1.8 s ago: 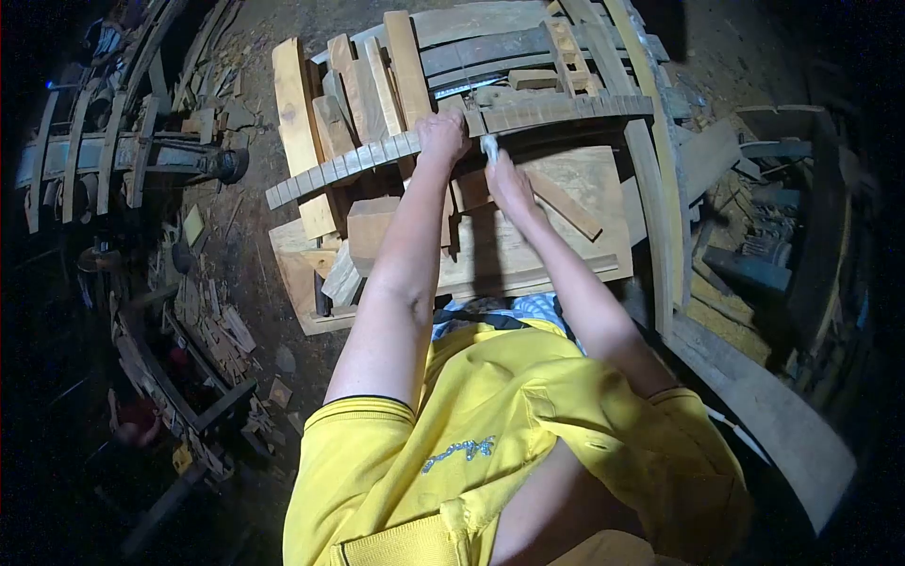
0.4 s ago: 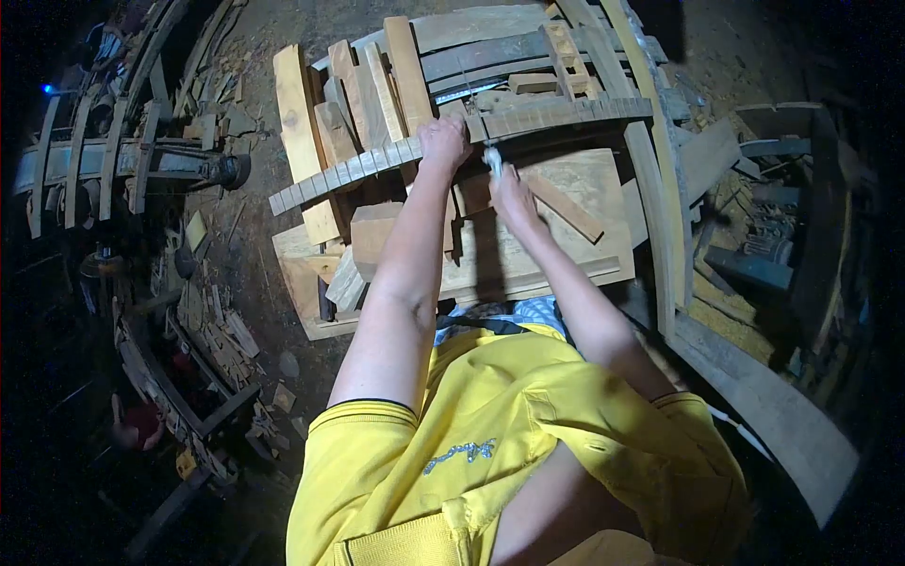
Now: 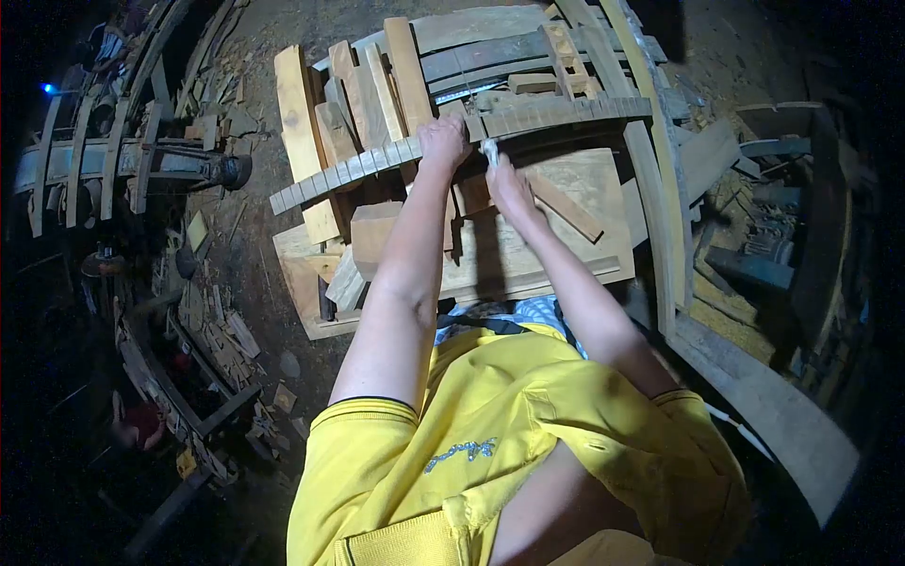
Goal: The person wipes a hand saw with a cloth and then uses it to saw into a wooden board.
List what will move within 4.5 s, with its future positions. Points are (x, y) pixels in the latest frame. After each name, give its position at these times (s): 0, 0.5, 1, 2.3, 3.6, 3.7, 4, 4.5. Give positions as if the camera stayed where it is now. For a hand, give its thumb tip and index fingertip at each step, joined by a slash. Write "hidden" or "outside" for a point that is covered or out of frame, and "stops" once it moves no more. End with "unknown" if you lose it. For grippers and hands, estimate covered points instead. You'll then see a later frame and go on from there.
narrow hand saw with cloth-wrapped handle: (488, 141) (495, 165) (499, 180) (500, 178) (501, 185) (495, 161) (501, 168) (487, 175)
left hand: (461, 140)/(455, 126) (462, 140)/(455, 126) (458, 137)/(452, 126) (459, 137)/(453, 127) (420, 149)/(418, 135) stops
right hand: (493, 169)/(498, 163) (500, 197)/(507, 188) (503, 201)/(510, 200) (501, 204)/(513, 196) (500, 208)/(508, 202) (497, 191)/(505, 189) (499, 199)/(506, 202) (490, 206)/(499, 205)

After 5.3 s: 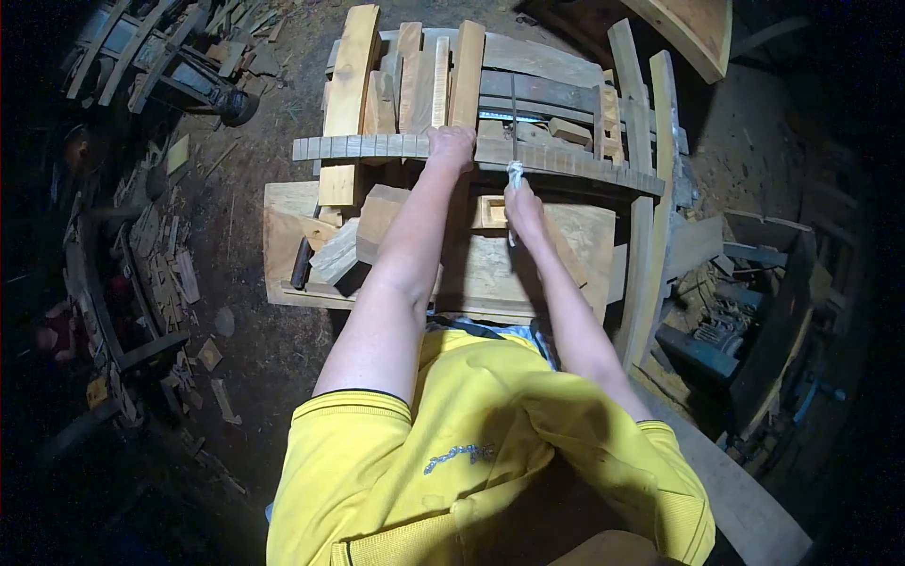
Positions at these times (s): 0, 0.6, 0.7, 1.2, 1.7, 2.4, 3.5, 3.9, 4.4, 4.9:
narrow hand saw with cloth-wrapped handle: (515, 161) (527, 149) (525, 173) (516, 196) (515, 204) (514, 167) (507, 203) (511, 168) (507, 195) (504, 187)
right hand: (511, 189)/(516, 193) (517, 177)/(520, 180) (520, 199)/(521, 202) (509, 226)/(514, 226) (509, 228)/(513, 226) (511, 195)/(515, 195) (502, 232)/(505, 232) (501, 197)/(504, 202) (499, 221)/(501, 229) (500, 211)/(505, 213)

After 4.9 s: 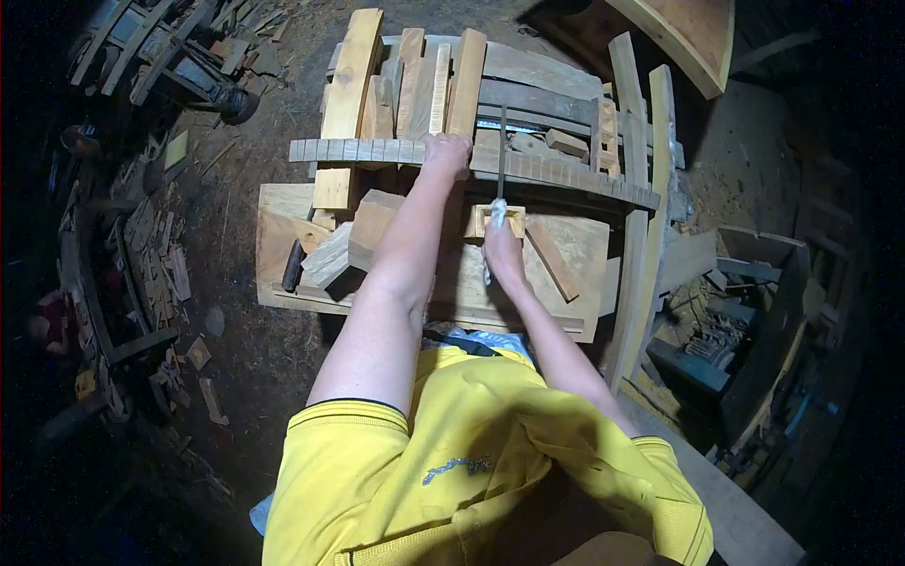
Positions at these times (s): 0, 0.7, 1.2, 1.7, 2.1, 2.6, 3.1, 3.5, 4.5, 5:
narrow hand saw with cloth-wrapped handle: (499, 197) (503, 199) (518, 198) (524, 194) (599, 292) (646, 304) (633, 256) (625, 239) (621, 205) (623, 229)
left hand: (458, 162)/(460, 146) (459, 171)/(462, 151) (460, 160)/(464, 148) (461, 156)/(463, 147) (467, 171)/(464, 143) (554, 191)/(561, 156) (567, 190)/(564, 164) (571, 192)/(565, 164) (571, 193)/(568, 165) (562, 189)/(558, 162)
right hand: (493, 220)/(499, 223) (496, 229)/(488, 232) (515, 229)/(506, 230) (516, 227)/(505, 230) (588, 317)/(585, 315) (627, 328)/(629, 318) (630, 282)/(634, 277) (622, 262)/(626, 257) (617, 229)/(621, 227) (621, 248)/(623, 247)

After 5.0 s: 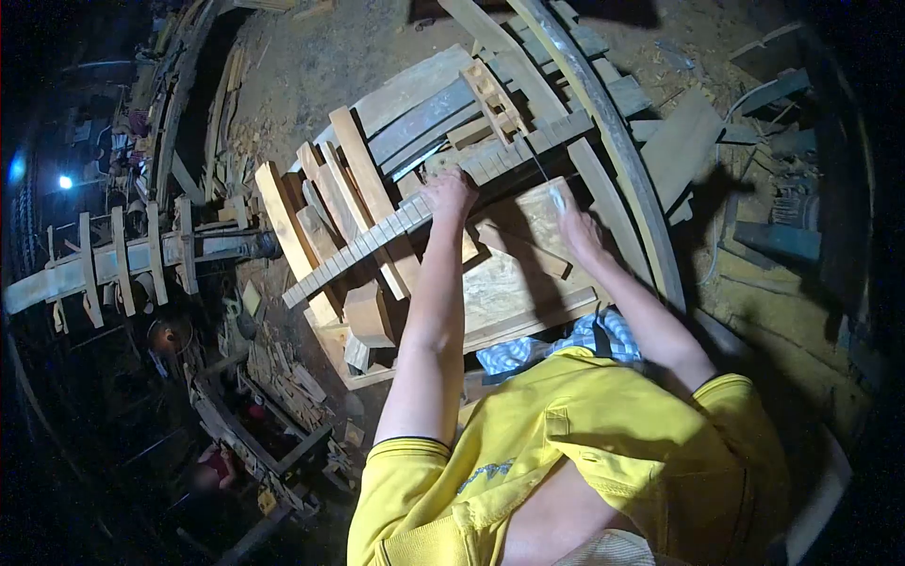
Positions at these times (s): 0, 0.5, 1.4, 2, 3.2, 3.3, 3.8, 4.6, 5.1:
narrow hand saw with cloth-wrapped handle: (552, 187) (553, 189) (548, 180) (536, 157) (541, 169) (531, 154) (527, 146) (533, 152) (526, 142)
right hand: (559, 208)/(566, 202) (562, 214)/(566, 208) (558, 205)/(564, 189) (549, 186)/(556, 178) (554, 198)/(559, 192) (543, 181)/(549, 175) (537, 172)/(543, 167) (544, 178)/(550, 173) (538, 169)/(543, 166)

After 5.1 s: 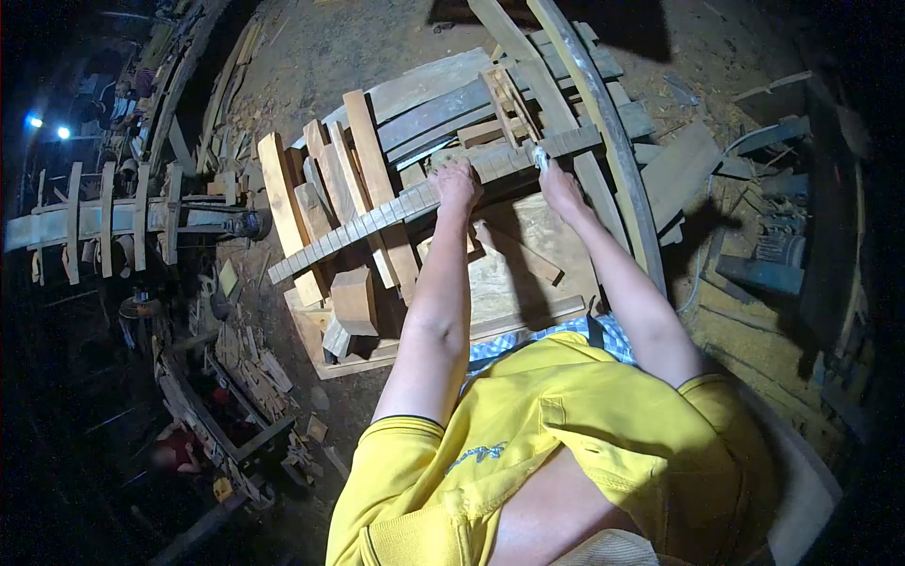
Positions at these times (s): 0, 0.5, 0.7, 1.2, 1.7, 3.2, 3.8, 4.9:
narrow hand saw with cloth-wrapped handle: (537, 147) (537, 147) (547, 176) (551, 175) (575, 176) (562, 175) (560, 172) (549, 147)
right hand: (545, 174)/(550, 172) (544, 172)/(551, 170) (556, 201)/(561, 196) (558, 200)/(564, 196) (576, 199)/(577, 194) (567, 198)/(573, 197) (566, 195)/(573, 197) (555, 170)/(560, 169)

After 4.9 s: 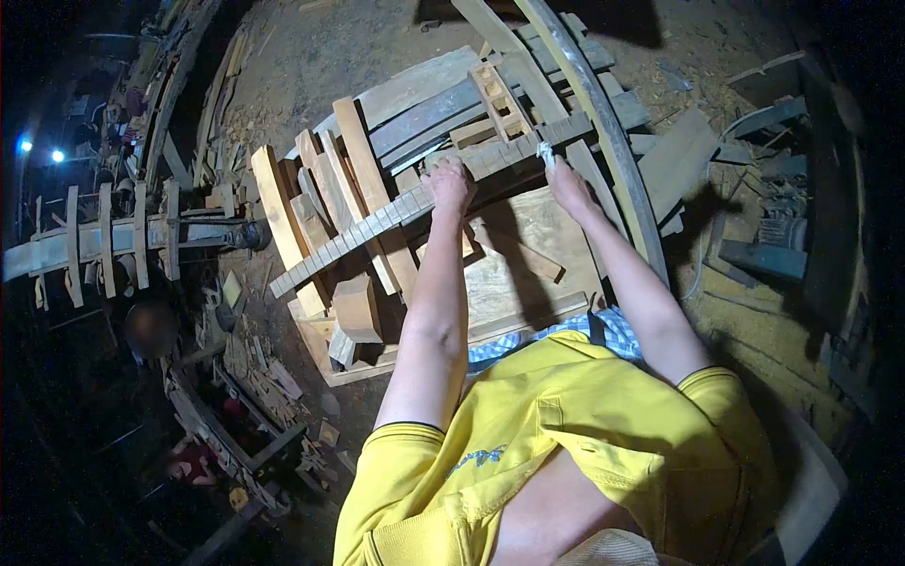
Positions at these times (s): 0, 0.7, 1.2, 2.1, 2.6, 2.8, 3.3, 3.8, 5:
narrow hand saw with cloth-wrapped handle: (543, 144) (557, 171) (551, 159) (553, 168) (555, 173) (563, 186) stops
right hand: (550, 168)/(555, 165) (564, 196)/(567, 188) (560, 181)/(563, 178) (563, 197)/(567, 191) (566, 200)/(570, 196) (569, 210)/(574, 208) stops

